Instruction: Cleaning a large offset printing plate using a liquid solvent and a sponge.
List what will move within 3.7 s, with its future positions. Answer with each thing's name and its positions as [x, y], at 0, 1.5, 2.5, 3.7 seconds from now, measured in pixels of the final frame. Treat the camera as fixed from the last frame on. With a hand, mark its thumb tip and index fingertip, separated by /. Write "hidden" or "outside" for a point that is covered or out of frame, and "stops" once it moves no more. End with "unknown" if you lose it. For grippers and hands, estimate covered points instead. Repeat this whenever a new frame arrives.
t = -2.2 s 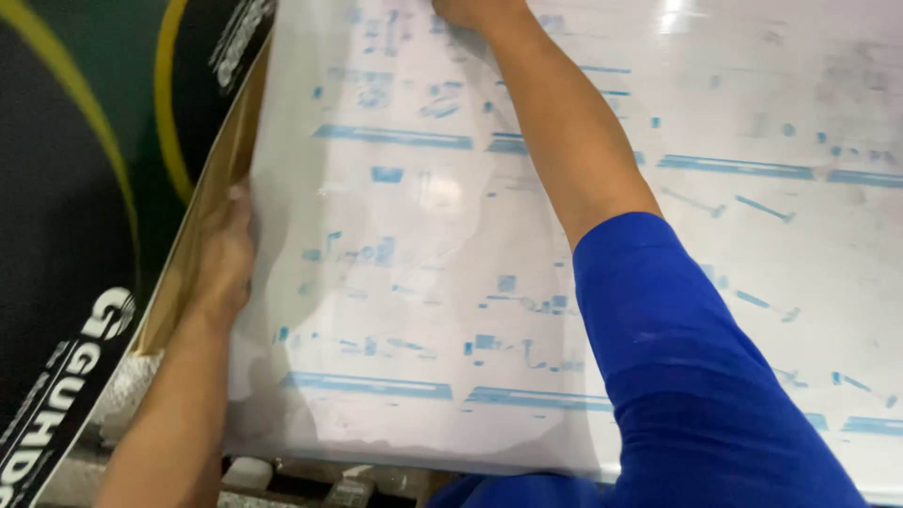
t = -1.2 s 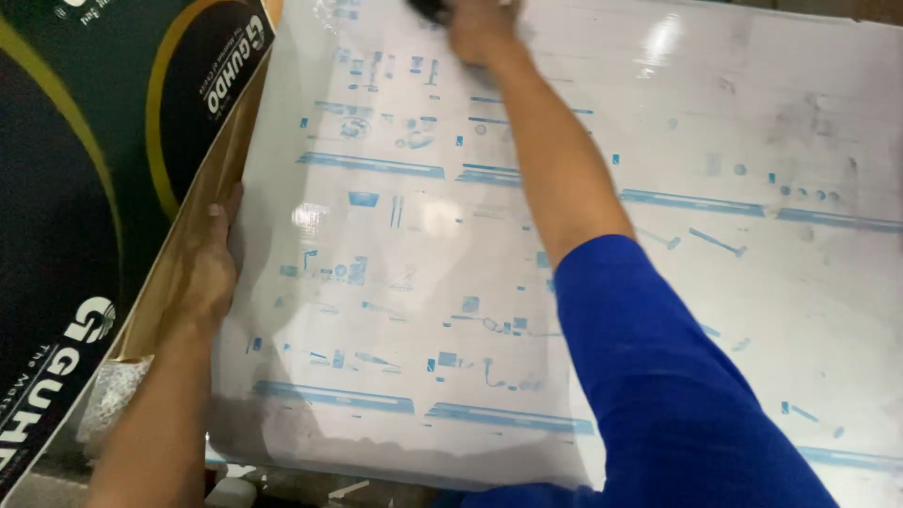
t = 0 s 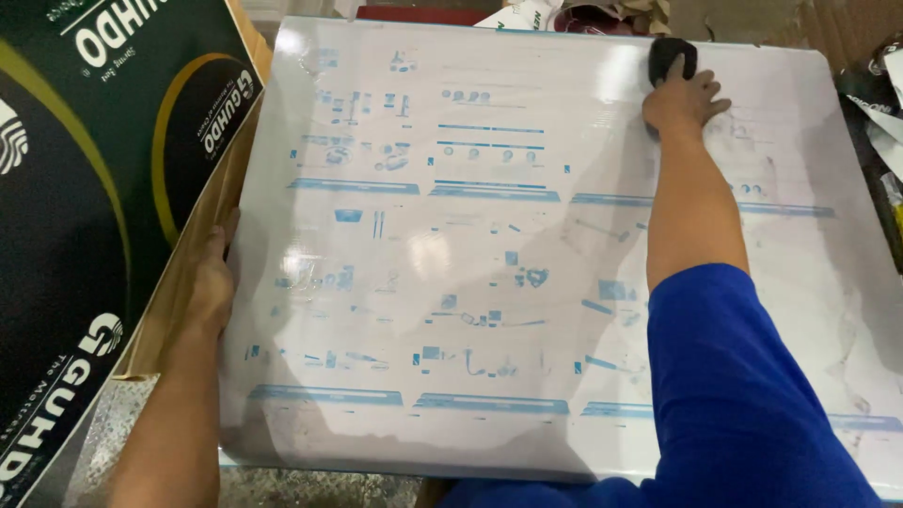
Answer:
black sponge: [672, 62] [472, 147] [650, 189] [508, 245]
large white printing plate with blue markings: [564, 209] [570, 236] [580, 244] [601, 238]
left hand: [212, 230]/[224, 229] [229, 246]/[254, 229] [222, 258]/[254, 240] [247, 243]/[279, 227]
right hand: [657, 93]/[683, 56] [487, 175]/[473, 142] [653, 217]/[657, 182] [509, 285]/[507, 248]

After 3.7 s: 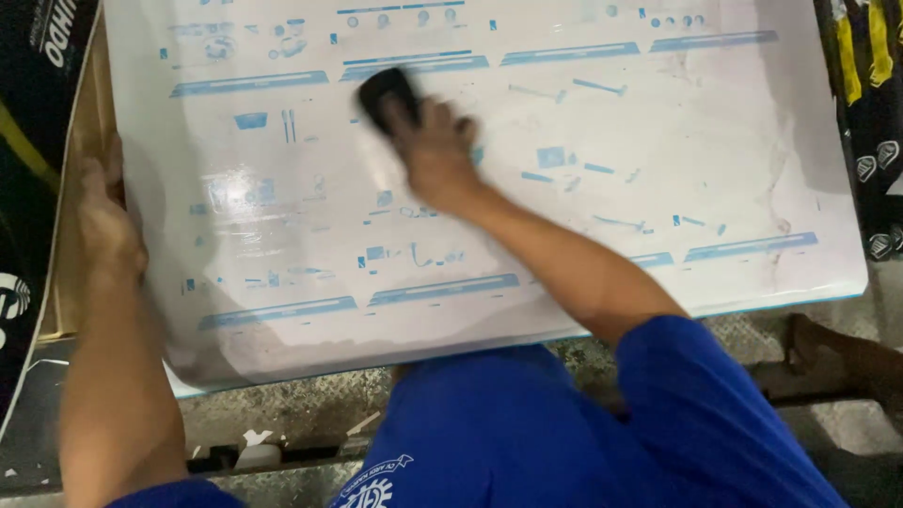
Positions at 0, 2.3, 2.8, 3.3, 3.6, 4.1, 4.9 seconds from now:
black sponge: [389, 102] [725, 169] [576, 228] [371, 277] [549, 117] [220, 189] outside
large white printing plate with blue markings: [497, 78] hidden hidden [468, 145] [497, 112] [485, 95] [475, 90]
right hand: [403, 147]/[391, 105] [685, 194]/[712, 164] [586, 270]/[588, 222] [398, 316]/[382, 272] [553, 156]/[559, 108] [254, 204]/[219, 176] [250, 32]/[224, 2]

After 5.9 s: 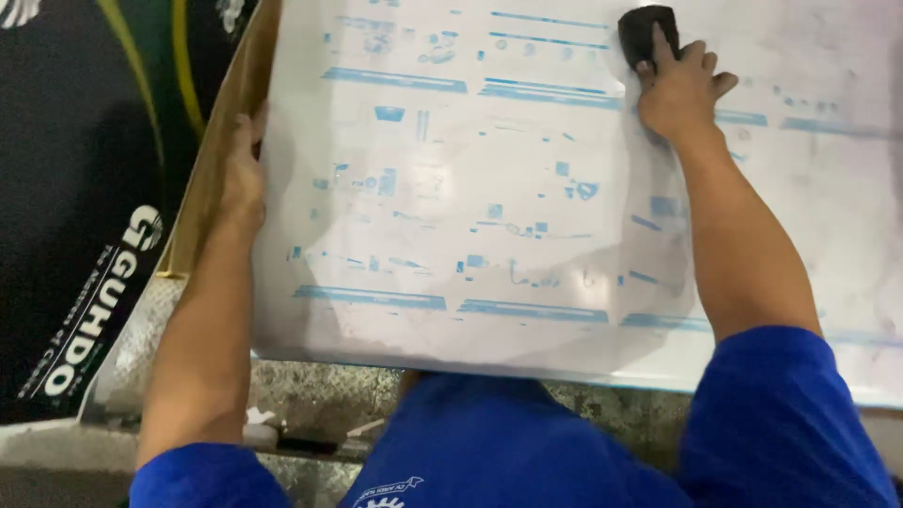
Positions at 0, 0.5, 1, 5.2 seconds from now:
black sponge: [649, 37] [685, 231] outside hidden
large white printing plate with blue markings: [628, 127] [595, 89] [638, 106] [667, 57]
left hand: [239, 115]/[273, 103] [249, 76]/[269, 71] [427, 279]/[436, 277] [601, 311]/[588, 311]
right hand: [622, 77]/[627, 34] [675, 270]/[677, 227] outside unknown

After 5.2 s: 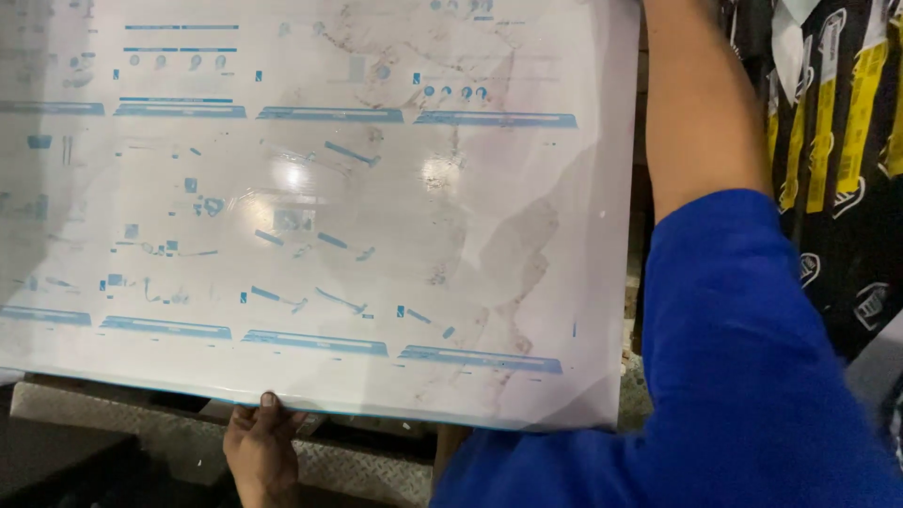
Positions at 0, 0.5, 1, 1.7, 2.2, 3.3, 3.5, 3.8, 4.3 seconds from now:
black sponge: hidden hidden [554, 148] [528, 319] [303, 402] [326, 362] [462, 245] [356, 293] [361, 199]
large white printing plate with blue markings: [254, 130] [253, 120] [245, 145] [218, 202] [210, 228] [177, 229] [171, 221] [161, 194] [194, 156]
left hand: [266, 391]/[265, 389] [251, 390]/[252, 382] [246, 359]/[241, 357] [223, 372]/[222, 364] [215, 372]/[213, 365] [211, 369]/[209, 357] [213, 366]/[214, 357] [213, 375]/[215, 368] [227, 389]/[223, 379]

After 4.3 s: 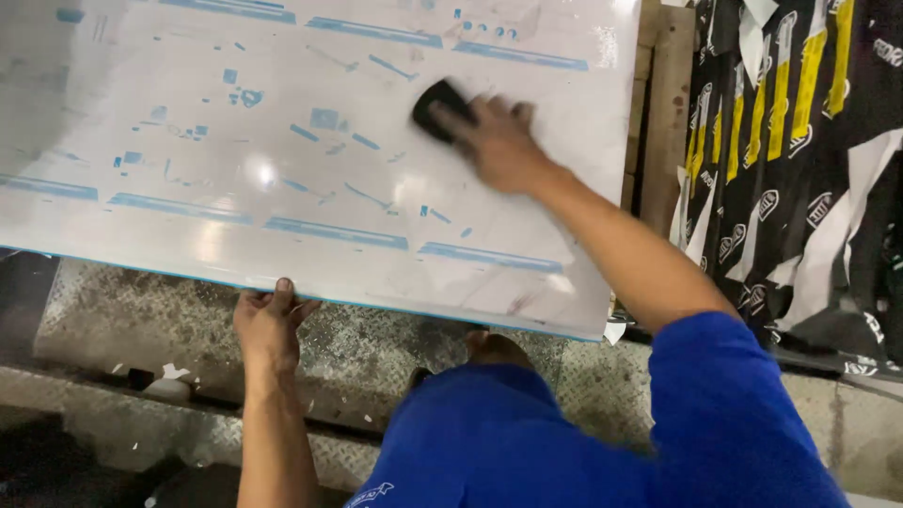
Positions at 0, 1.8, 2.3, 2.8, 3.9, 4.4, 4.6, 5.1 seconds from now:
black sponge: [444, 113] hidden hidden hidden [367, 260] [396, 230] [443, 190] [434, 148]
large white printing plate with blue markings: [299, 49] [351, 59] [337, 44] [295, 22] [291, 131] [296, 53] [289, 41] [310, 26]
left hand: [284, 280]/[278, 273] [310, 296]/[304, 293] [310, 293]/[304, 290] [291, 276]/[288, 272] [263, 255]/[260, 251] [275, 268]/[259, 256] [275, 272]/[261, 263] [305, 276]/[289, 272]

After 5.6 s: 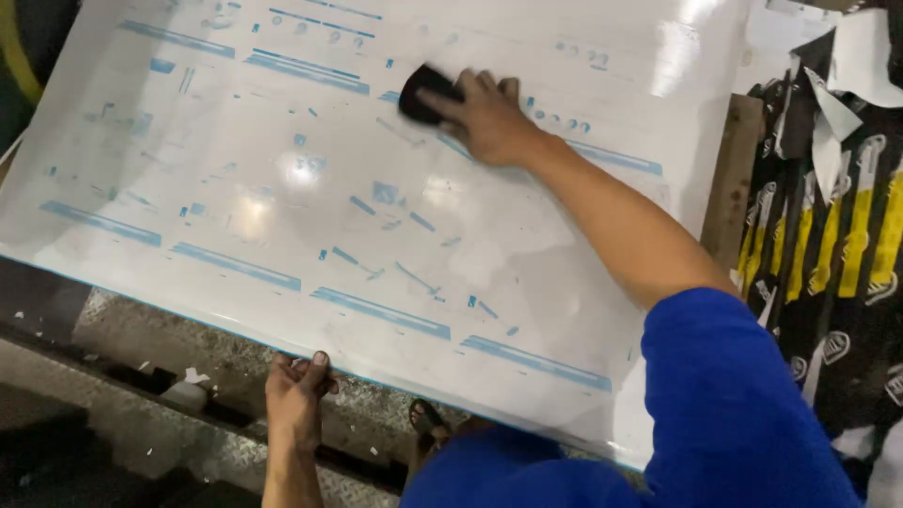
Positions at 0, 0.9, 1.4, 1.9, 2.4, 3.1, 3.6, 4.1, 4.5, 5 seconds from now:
black sponge: [430, 96] [541, 64] [421, 294] [411, 267] [500, 292] [326, 342] [313, 180] [328, 130] [342, 88] [287, 269]
large white printing plate with blue markings: [370, 104] [386, 123] [366, 119] [315, 146] [313, 226] [312, 219] [349, 148] [383, 124] [384, 135] [327, 135]
left hand: [322, 353]/[309, 346] [328, 356]/[320, 352] [323, 344]/[312, 339] [308, 339]/[296, 331] [311, 347]/[299, 340] [295, 368]/[305, 365] [254, 363]/[259, 355] [280, 351]/[274, 339] [259, 349]/[263, 345] [214, 340]/[222, 345]
right hand: [462, 121]/[439, 91] [559, 97]/[539, 65] [468, 272]/[424, 264] [453, 294]/[424, 259] [507, 332]/[505, 292] [363, 358]/[332, 320] [353, 202]/[327, 180] unknown

